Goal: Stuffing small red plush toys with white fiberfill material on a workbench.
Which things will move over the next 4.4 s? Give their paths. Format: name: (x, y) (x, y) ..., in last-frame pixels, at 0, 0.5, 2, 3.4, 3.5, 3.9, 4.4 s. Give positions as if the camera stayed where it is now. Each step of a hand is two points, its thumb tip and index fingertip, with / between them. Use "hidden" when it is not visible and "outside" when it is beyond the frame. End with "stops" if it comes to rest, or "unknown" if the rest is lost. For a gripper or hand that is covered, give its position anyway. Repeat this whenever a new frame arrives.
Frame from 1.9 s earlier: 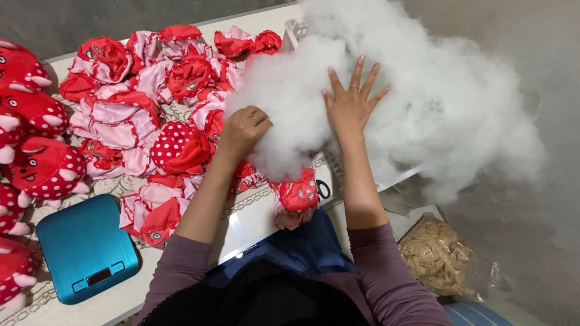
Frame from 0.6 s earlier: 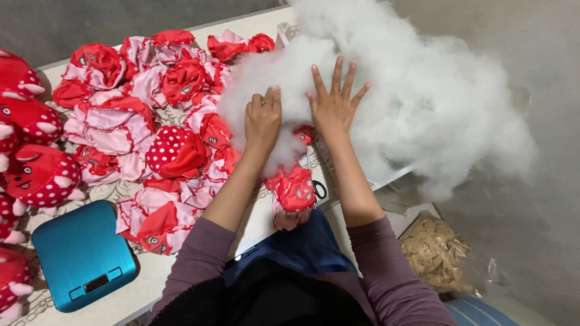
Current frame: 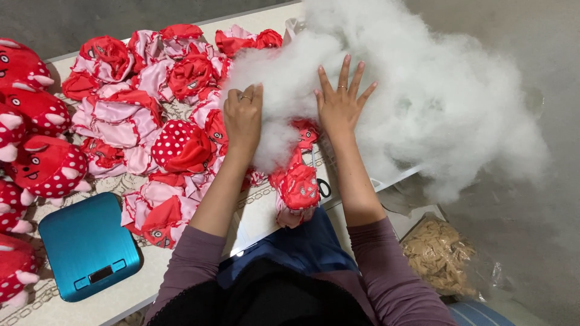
large clump of white fiberfill: (275, 100) (275, 97) (256, 108) (238, 109) (239, 109) (244, 85) (263, 89)
left hand: (252, 99)/(257, 83) (304, 132)/(294, 74) (240, 111)/(240, 111) (249, 111)/(235, 77) (234, 98)/(212, 69) (255, 103)/(234, 62) (251, 133)/(260, 125)
right hand: (315, 90)/(319, 64) (318, 92)/(305, 57) (319, 98)/(322, 71) (224, 152)/(227, 103) (244, 148)/(236, 101) (285, 100)/(276, 73) (268, 101)/(271, 87)

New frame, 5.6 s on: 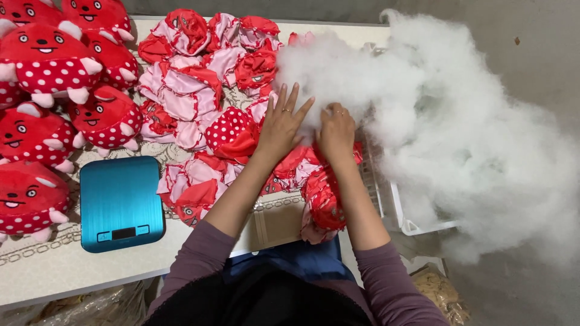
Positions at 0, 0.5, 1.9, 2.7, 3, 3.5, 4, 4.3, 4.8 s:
small tuft of white fiberfill: hidden hidden (290, 126) (256, 109) (269, 116) (261, 114) (230, 98) (239, 107) (261, 107)
left hand: (300, 136)/(312, 98) (287, 116)/(292, 116) (276, 118)/(277, 119) (242, 105)/(243, 102) (263, 114)/(263, 100) (246, 115)/(251, 103) (230, 115)/(215, 81) (233, 126)/(230, 97) (255, 138)/(235, 107)
right hand: (320, 129)/(321, 115) (314, 113)/(306, 105) (304, 121)/(298, 117) (317, 122)/(308, 114) (273, 135)/(270, 84) (279, 114)/(266, 99) (283, 126)/(274, 109) (272, 127)/(271, 101) (271, 115)/(261, 89)

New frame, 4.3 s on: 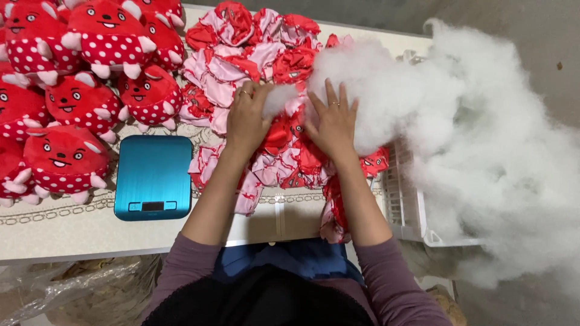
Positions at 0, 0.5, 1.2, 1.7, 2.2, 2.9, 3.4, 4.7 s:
red polka-dot plush toy shell: (275, 132) (275, 132) (267, 118) (271, 131) (263, 131) (262, 122) (267, 120) (269, 113)
small tuft of white fiberfill: (278, 98) (300, 100) (276, 116) (279, 116) (268, 104) (275, 105) (271, 116) (286, 115)
left hand: (269, 115)/(272, 87) (289, 130)/(275, 97) (265, 113)/(257, 89) (264, 128)/(263, 105) (261, 108)/(265, 95) (259, 109)/(262, 100) (260, 109)/(258, 98) (278, 122)/(281, 109)
right hand: (306, 121)/(309, 96) (308, 110)/(303, 83) (275, 126)/(268, 118) (288, 127)/(281, 113) (269, 118)/(265, 108) (270, 120)/(263, 105) (279, 119)/(271, 118) (287, 108)/(283, 100)

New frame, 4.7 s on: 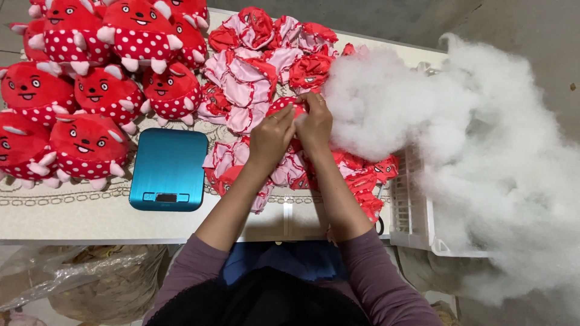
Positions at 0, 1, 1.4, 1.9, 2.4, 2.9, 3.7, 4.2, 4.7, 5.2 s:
red polka-dot plush toy shell: (286, 113) (270, 110) (284, 114) (285, 112) (282, 112) (288, 115) (279, 115) (274, 115) (294, 107) (279, 95)
left hand: (292, 124)/(295, 112) (290, 113)/(292, 107) (293, 124)/(292, 124) (284, 114)/(278, 87) (274, 117)/(276, 90) (280, 117)/(291, 96) (285, 126)/(290, 103) (274, 124)/(274, 88) (302, 127)/(293, 98) (276, 119)/(282, 86)
right hand: (300, 111)/(298, 104) (293, 111)/(288, 102) (295, 103)/(294, 97) (292, 109)/(291, 110) (283, 113)/(279, 104) (285, 105)/(290, 101) (286, 108)/(288, 116) (278, 124)/(273, 110) (304, 105)/(308, 113) (281, 122)/(279, 106)

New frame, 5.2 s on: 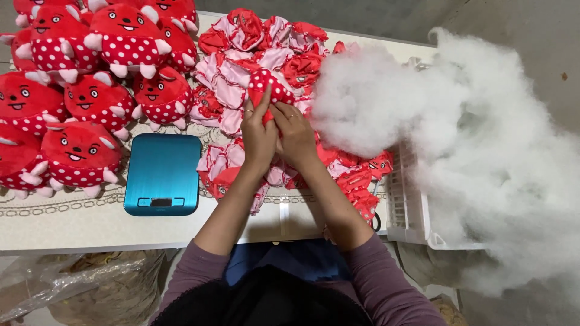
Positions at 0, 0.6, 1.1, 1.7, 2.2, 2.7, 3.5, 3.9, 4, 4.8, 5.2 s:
red polka-dot plush toy shell: (269, 95) (277, 108) (279, 114) (280, 115) (277, 124) (271, 117) (278, 124) (277, 119) (279, 119) (276, 125) (273, 122)
left hand: (267, 120)/(271, 86) (280, 124)/(279, 105) (280, 106)/(284, 104) (288, 125)/(291, 120) (282, 112)/(275, 116) (271, 105)/(269, 106) (278, 113)/(280, 109) (277, 117)/(273, 122) (282, 121)/(279, 125) (270, 131)/(273, 123) (266, 120)/(265, 125)
right hand: (272, 122)/(269, 107) (287, 111)/(282, 107) (291, 117)/(285, 109) (290, 114)/(287, 113) (281, 116)/(284, 118) (272, 122)/(276, 128) (292, 116)/(286, 111) (279, 116)/(283, 117) (278, 116)/(288, 119) (286, 131)/(279, 116) (281, 131)/(277, 130)

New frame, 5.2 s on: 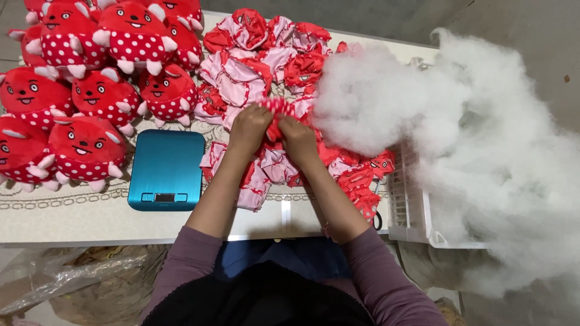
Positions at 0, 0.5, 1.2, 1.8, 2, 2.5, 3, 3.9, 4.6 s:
red polka-dot plush toy shell: (275, 119) (274, 127) (259, 124) (259, 124) (259, 124) (280, 120) (275, 116) (277, 111) (277, 117)
small tuft of white fiberfill: hidden hidden (315, 114) (293, 113) (286, 110) (299, 109) (295, 109) (301, 109) (281, 112)
left hand: (269, 118)/(268, 123) (254, 138)/(264, 137) (305, 129)/(314, 100) (292, 117)/(302, 106) (291, 114)/(293, 97) (292, 128)/(283, 82) (265, 118)/(271, 102) (269, 104)/(268, 103) (274, 107)/(275, 103)
right hand: (284, 128)/(279, 127) (284, 147)/(273, 137) (325, 115)/(320, 104) (327, 126)/(325, 106) (323, 130)/(329, 108) (302, 115)/(298, 101) (275, 124)/(278, 110) (292, 106)/(294, 95) (281, 117)/(273, 113)

